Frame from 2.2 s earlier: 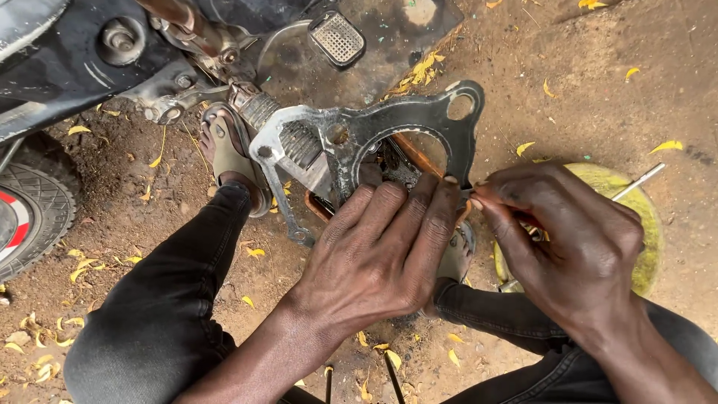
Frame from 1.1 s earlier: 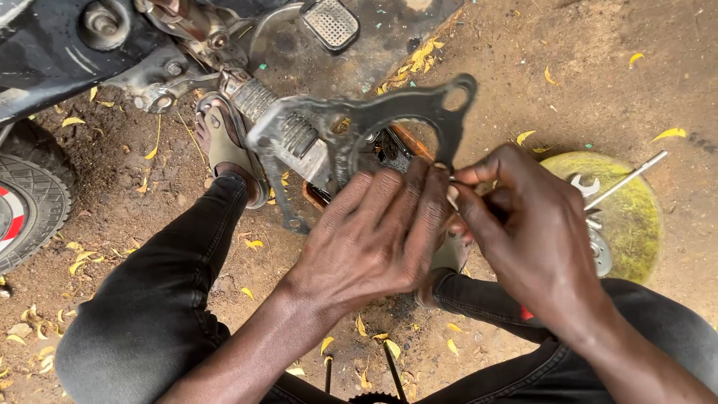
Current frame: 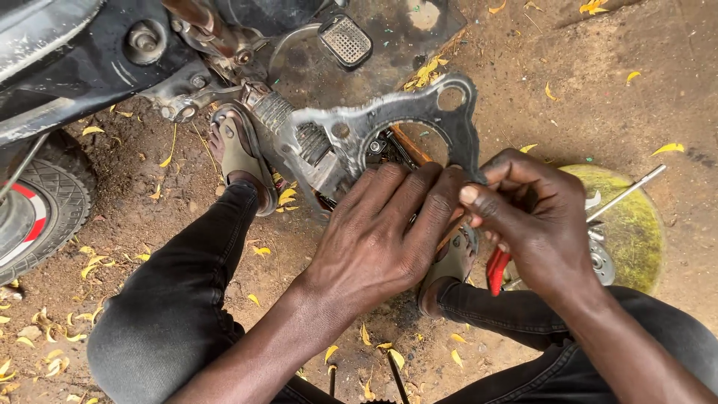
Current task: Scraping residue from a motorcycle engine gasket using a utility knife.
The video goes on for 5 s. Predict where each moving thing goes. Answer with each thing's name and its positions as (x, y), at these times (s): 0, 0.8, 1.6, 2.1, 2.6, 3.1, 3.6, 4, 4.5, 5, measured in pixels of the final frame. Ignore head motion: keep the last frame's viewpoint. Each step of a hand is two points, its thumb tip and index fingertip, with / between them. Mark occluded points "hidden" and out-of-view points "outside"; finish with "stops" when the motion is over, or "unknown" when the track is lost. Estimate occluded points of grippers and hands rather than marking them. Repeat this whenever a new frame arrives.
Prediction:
dark metal engine gasket: (387, 151) (403, 221) hidden hidden (429, 228) (426, 232) (438, 248) (441, 256) (440, 257) (430, 255)
red utility knife: (499, 258) (508, 254) (522, 224) (498, 208) (585, 219) (563, 198) (531, 219) (537, 231) (533, 228) (526, 227)
left hand: (443, 216)/(449, 166) (407, 172)/(398, 145) (435, 193)/(443, 172) (464, 244)/(465, 226) (425, 174)/(437, 161) (415, 166)/(426, 155) (429, 171)/(443, 166) (434, 176)/(449, 172) (435, 174)/(449, 176) (425, 169)/(432, 175)
right hand: (468, 191)/(474, 197) (478, 186)/(483, 209) (635, 120)/(509, 154) (507, 158)/(488, 163) (572, 148)/(559, 148) (511, 183)/(514, 155) (533, 170)/(551, 163) (539, 191)/(564, 164) (537, 199)/(563, 169) (525, 197)/(533, 168)

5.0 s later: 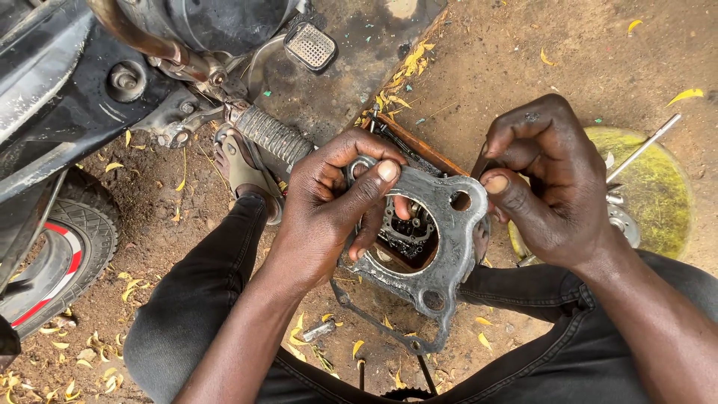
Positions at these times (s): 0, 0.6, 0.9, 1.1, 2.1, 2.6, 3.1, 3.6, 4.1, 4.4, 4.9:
dark metal engine gasket: (406, 247) (399, 228) (391, 218) (400, 189) (432, 175) (410, 174) (405, 170) (401, 169) (404, 168) (430, 178) (443, 197)
red utility knife: (500, 209) (517, 209) (496, 198) (499, 193) (517, 168) (545, 177) (541, 183) (526, 196) (520, 190) (521, 192) (543, 206)
left hand: (390, 165)/(400, 169) (376, 150)/(386, 156) (367, 143)/(373, 141) (374, 145)/(321, 110) (426, 176)/(442, 210) (433, 189)/(424, 210) (433, 188)/(421, 204) (429, 185)/(420, 201) (415, 179)/(417, 194) (419, 177)/(433, 202) (433, 188)/(454, 218)
right hand: (494, 179)/(500, 149) (500, 157)/(484, 155) (449, 203)/(464, 210) (448, 187)/(462, 197) (497, 165)/(499, 135) (491, 171)/(503, 146) (486, 174)/(504, 156) (478, 187)/(490, 163) (479, 176)/(494, 153) (481, 182)/(498, 155) (473, 188)/(480, 165)

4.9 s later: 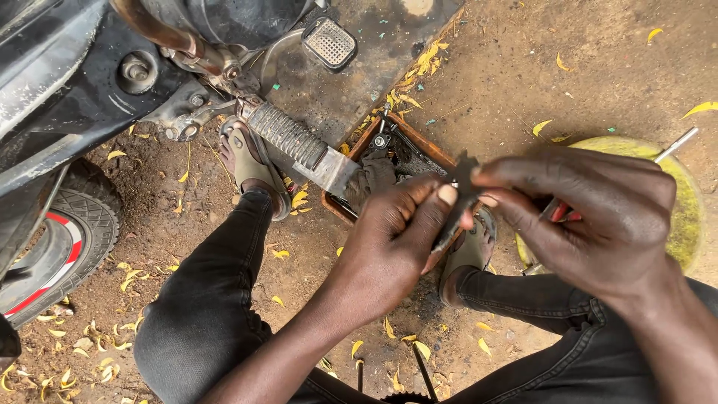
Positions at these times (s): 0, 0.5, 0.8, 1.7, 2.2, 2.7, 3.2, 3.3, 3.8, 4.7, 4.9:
dark metal engine gasket: (458, 200) (458, 201) (435, 176) (419, 172) (419, 172) (420, 180) (426, 194) (423, 181) (428, 180) (439, 218) (431, 246)
red utility knife: (564, 213) (572, 170) (521, 184) (537, 193) (526, 210) (510, 215) (520, 197) (509, 217) (517, 201) (524, 223) (520, 237)
left hand: (449, 191)/(468, 222) (453, 199)/(466, 231) (429, 179)/(437, 197) (422, 181)/(423, 188) (419, 175)/(422, 189) (416, 170)/(424, 188) (424, 175)/(430, 183) (423, 179)/(430, 186) (426, 186)/(443, 170) (426, 175)/(410, 120) (421, 184)/(434, 134)
right hand: (490, 191)/(499, 168) (524, 157)/(542, 139) (515, 159)/(499, 148) (486, 176)/(497, 172) (472, 188)/(486, 186) (475, 190)/(481, 196) (487, 178)/(490, 187) (475, 203)/(481, 203) (467, 190)/(479, 173) (476, 217)/(491, 200) (480, 228)/(489, 196)

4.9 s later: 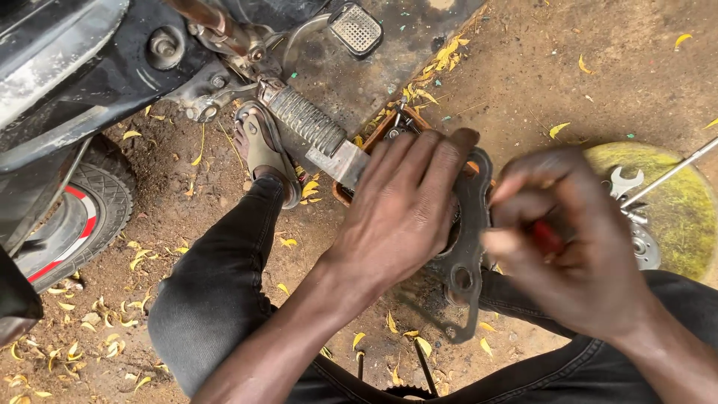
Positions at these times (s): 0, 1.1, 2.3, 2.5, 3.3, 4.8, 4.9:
dark metal engine gasket: (451, 241) (458, 307) (438, 271) (438, 269) (430, 268) (392, 272) (394, 270)
red utility knife: (545, 236) (590, 196) (536, 209) (543, 228) (530, 217) (462, 244) (470, 238)
left hand: (444, 180)/(463, 129) (490, 234)/(511, 221) (433, 195)/(434, 174) (439, 196)/(439, 172) (458, 191)/(437, 179) (415, 211)/(421, 193) (408, 195)/(420, 189)
right hand: (505, 225)/(515, 194) (648, 114)/(573, 194) (498, 223)/(498, 193) (492, 228)/(495, 207) (490, 235)/(492, 215) (432, 253)/(430, 233) (437, 244)/(438, 229)

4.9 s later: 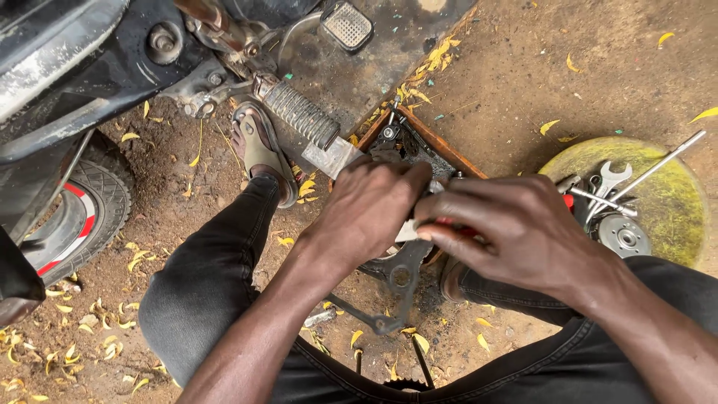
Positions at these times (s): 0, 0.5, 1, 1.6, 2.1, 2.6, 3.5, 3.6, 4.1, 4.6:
dark metal engine gasket: (388, 264) (411, 256) (411, 255) (413, 256) (413, 260) (412, 260) (420, 261) (420, 261) (403, 229) (408, 236)
red utility knife: (460, 230) (498, 196) (503, 206) (501, 208) (505, 206) (510, 208) (542, 239) (550, 231) (526, 265) (528, 209)
left hand: (401, 191)/(413, 185) (415, 190)/(420, 164) (436, 186)/(432, 158) (434, 180)/(434, 164) (448, 194)/(435, 170) (444, 176)/(425, 175) (453, 195)/(433, 167) (452, 194)/(433, 166) (402, 143)/(394, 150) (393, 163)/(399, 143)
right hand: (429, 236)/(430, 222) (459, 213)/(462, 198) (463, 222)/(466, 206) (461, 227)/(467, 202) (465, 223)/(467, 208) (491, 208)/(496, 186) (476, 254)/(469, 242) (477, 257)/(465, 241) (467, 279)/(470, 262) (493, 197)/(499, 190)

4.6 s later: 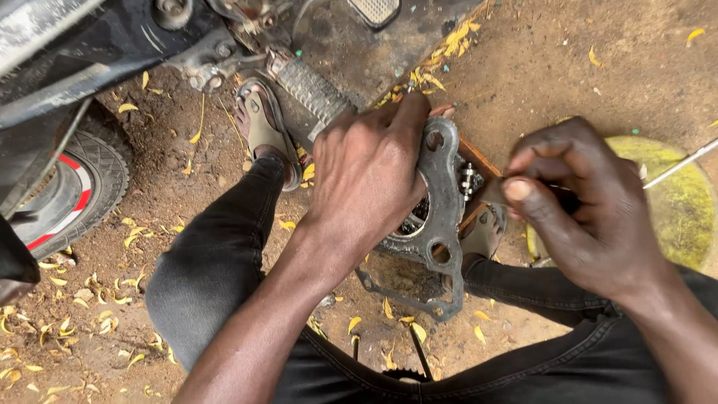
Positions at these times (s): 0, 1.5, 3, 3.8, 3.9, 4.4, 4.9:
dark metal engine gasket: (417, 222) (427, 221) (420, 214) (421, 224) (422, 220) (429, 217) (431, 215)
red utility knife: (550, 195) (525, 196) (515, 221) (515, 225) (522, 201) (536, 199) (539, 198)
left hand: (404, 144)/(412, 122) (432, 134)/(418, 123) (406, 137)/(414, 118) (412, 134)/(424, 117) (413, 139)/(424, 108) (409, 141)/(427, 114) (394, 145)/(426, 116)
right hand: (513, 183)/(518, 175) (487, 193)/(518, 170) (469, 226)/(481, 239) (473, 214)/(486, 224) (482, 202)/(493, 212) (474, 200)/(489, 214) (471, 189)/(492, 204)

